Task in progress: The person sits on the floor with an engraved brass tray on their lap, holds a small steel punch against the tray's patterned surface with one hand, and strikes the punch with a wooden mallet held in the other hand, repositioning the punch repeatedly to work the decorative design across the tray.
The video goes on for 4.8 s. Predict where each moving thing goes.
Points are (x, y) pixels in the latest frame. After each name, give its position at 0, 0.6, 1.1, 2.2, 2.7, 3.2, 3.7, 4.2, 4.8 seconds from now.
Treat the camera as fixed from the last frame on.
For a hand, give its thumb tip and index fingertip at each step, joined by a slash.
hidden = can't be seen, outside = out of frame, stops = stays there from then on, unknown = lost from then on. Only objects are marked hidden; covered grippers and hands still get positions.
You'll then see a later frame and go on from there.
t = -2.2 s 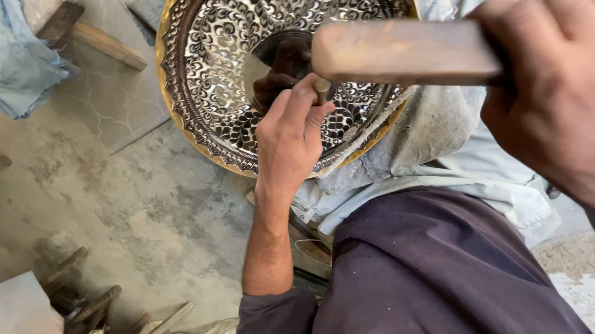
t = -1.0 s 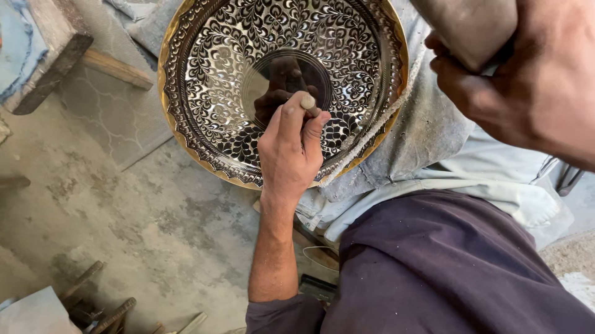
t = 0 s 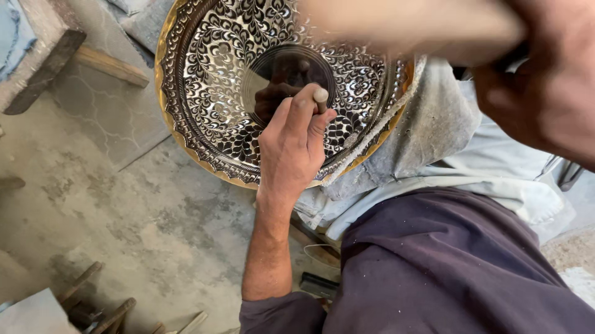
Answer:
wooden mallet stick: (437, 26) (430, 51) (453, 23) (464, 37) (517, 37) outside outside outside (585, 125)
small steel punch: (321, 100) (326, 95) (333, 85) (341, 82) (357, 78) (382, 76) (250, 233) (327, 210) (313, 211)
left hand: (328, 106)/(321, 88) (332, 106)/(323, 83) (339, 99)/(332, 73) (347, 94)/(340, 70) (352, 94)/(358, 64) (371, 93)/(384, 63) (269, 220)/(242, 217) (328, 202)/(313, 197) (344, 208)/(317, 200)
right hand: (475, 66)/(457, 34) (496, 68)/(460, 24) (506, 44)/(479, 10) (521, 59)/outside (546, 92)/(555, 21) (571, 96)/outside (572, 147)/outside (573, 173)/outside (552, 150)/(581, 115)

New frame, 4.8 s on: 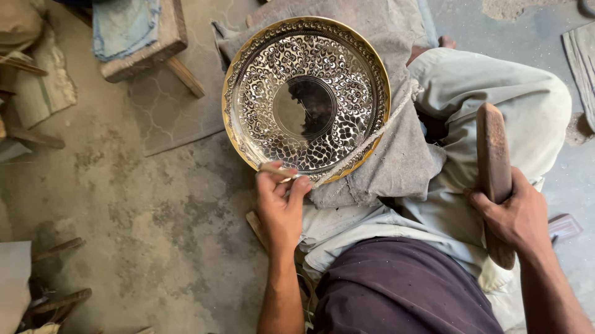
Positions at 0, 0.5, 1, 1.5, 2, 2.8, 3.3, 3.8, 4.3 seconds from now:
wooden mallet stick: (496, 181) (442, 83) (386, 48) (394, 58) (390, 77) (399, 80) (393, 79) (348, 65) (300, 83)
small steel punch: (282, 173) (321, 114) (328, 104) (328, 104) (328, 108) (330, 106) (311, 112) (301, 133) hidden
left hand: (304, 177)/(287, 167) (335, 124)/(323, 106) (335, 117)/(328, 96) (335, 115)/(327, 96) (334, 114)/(328, 96) (334, 114)/(328, 95) (323, 117)/(313, 110) (319, 128)/(307, 130) (316, 128)/(305, 129)
right hand: (473, 195)/(496, 176) (447, 120)/(456, 65) (419, 68)/(401, 29) (427, 65)/(399, 45) (430, 72)/(405, 44) (436, 82)/(416, 53) (436, 74)/(409, 48) (374, 61)/(339, 43) (335, 64)/(297, 52)

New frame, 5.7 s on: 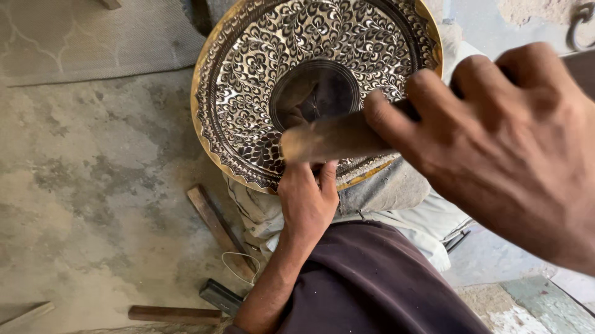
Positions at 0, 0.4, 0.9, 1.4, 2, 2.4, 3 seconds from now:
wooden mallet stick: (381, 128) (379, 133) (446, 104) (416, 110) (431, 82) (452, 76) (421, 119)
left hand: (333, 159)/(316, 150) (337, 161)/(318, 152) (349, 156)/(337, 147) (350, 153)/(337, 145) (348, 152)/(335, 139) (349, 151)/(337, 133) (349, 152)/(334, 145)
right hand: (418, 129)/(372, 85) (415, 125)/(362, 83) (491, 110)/(453, 68) (472, 113)/(450, 70) (471, 110)/(446, 64) (468, 118)/(445, 89) (483, 127)/(452, 89)

